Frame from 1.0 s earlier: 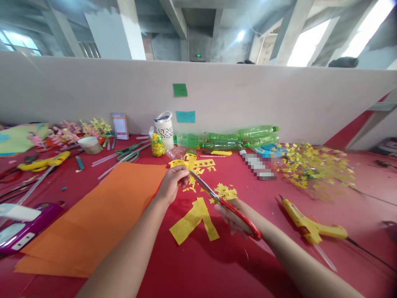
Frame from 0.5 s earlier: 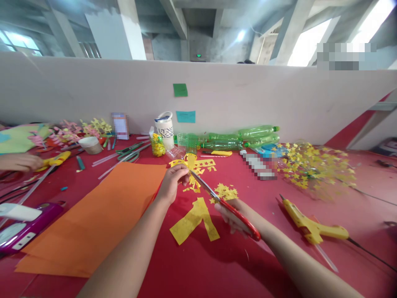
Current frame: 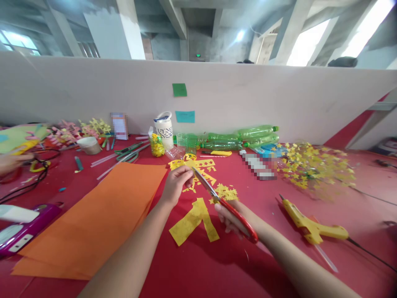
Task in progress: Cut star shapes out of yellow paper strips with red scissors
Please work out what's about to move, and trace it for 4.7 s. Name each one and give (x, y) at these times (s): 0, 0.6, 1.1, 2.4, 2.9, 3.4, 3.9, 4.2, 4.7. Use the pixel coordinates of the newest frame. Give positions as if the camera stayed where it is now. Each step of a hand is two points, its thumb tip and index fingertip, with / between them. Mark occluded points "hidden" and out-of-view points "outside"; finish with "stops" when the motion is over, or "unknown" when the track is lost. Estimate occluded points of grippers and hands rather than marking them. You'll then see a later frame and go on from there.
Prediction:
red-handled scissors: (221, 201) (221, 201) (221, 201) (237, 184) (240, 180) (233, 185) (237, 184) (226, 194) (222, 199)
yellow paper strip with cutouts: (202, 174) (204, 173) (205, 172) (212, 192) (207, 197) (209, 207) (215, 192) (195, 170) (191, 170)
left hand: (192, 172)/(192, 180) (193, 172)/(194, 180) (194, 172)/(195, 180) (213, 189)/(212, 197) (213, 187)/(208, 198) (217, 198)/(206, 206) (218, 190)/(218, 197) (198, 172)/(194, 180) (194, 169)/(192, 175)
right hand: (213, 204)/(224, 222) (212, 205)/(224, 221) (212, 203)/(222, 222) (221, 192)/(225, 198) (233, 192)/(233, 195) (224, 195)/(235, 204) (224, 193)/(228, 201) (217, 201)/(229, 209) (213, 207)/(227, 215)

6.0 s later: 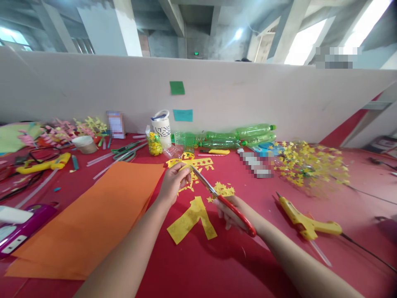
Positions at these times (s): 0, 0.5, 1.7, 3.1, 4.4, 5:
red-handled scissors: (220, 198) (219, 197) (220, 198) (219, 198) (235, 181) (230, 186)
yellow paper strip with cutouts: (188, 170) (187, 169) (186, 172) (190, 175) (209, 191) (212, 187)
left hand: (190, 169)/(190, 171) (190, 169)/(190, 172) (189, 168)/(188, 173) (193, 171)/(190, 177) (212, 190)/(212, 201) (217, 194)/(214, 204)
right hand: (212, 203)/(222, 218) (211, 204)/(223, 217) (211, 204)/(222, 217) (212, 198)/(221, 220) (225, 191)/(229, 197) (219, 194)/(223, 200)

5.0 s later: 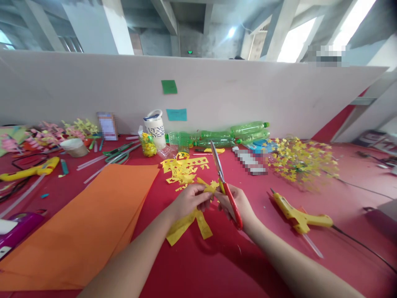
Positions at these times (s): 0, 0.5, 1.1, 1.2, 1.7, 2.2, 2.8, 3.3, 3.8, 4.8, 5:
red-handled scissors: (225, 185) (216, 196) stops
yellow paper strip with cutouts: (207, 186) (173, 164) (172, 164) (173, 164) (175, 165) stops
left hand: (212, 193)/(209, 203) (182, 168)/(182, 174) (179, 168)/(179, 174) (179, 168)/(179, 174) (183, 171)/(182, 177) (182, 171)/(181, 178) (181, 173)/(178, 180) (181, 173)/(179, 179) (186, 169)/(188, 178) stops
right hand: (214, 194)/(219, 199) (207, 205)/(219, 212) (207, 207)/(215, 217) (206, 207)/(215, 216) (207, 205)/(215, 217) (207, 203)/(219, 218) (208, 205)/(222, 219) (207, 205)/(222, 218) (209, 198)/(215, 217) stops

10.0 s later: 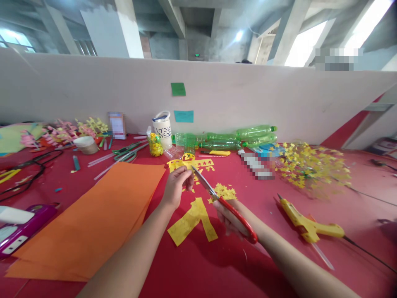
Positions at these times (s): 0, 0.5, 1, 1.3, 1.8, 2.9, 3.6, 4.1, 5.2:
yellow paper strip with cutouts: (188, 166) (192, 166) (196, 167) (196, 167) (195, 167) (195, 169) (192, 167) stops

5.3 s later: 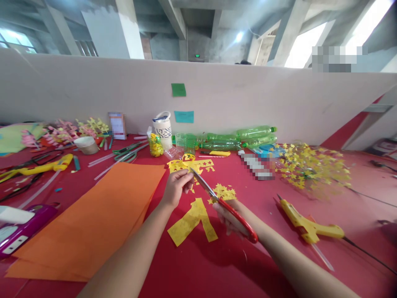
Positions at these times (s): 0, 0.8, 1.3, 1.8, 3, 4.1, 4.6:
yellow paper strip with cutouts: (191, 167) (192, 169) (200, 190) stops
small yellow paper star: hidden hidden (196, 176) (212, 200) (191, 169) stops
left hand: (193, 174)/(192, 183) (190, 172)/(191, 179) (196, 179)/(195, 187) (213, 207)/(210, 210) (190, 171)/(190, 178) stops
right hand: (210, 207)/(223, 222) (209, 206)/(223, 220) (213, 202)/(220, 215) (220, 206)/(223, 209) (210, 212)/(226, 217) (211, 207)/(223, 220) (213, 204)/(221, 220)

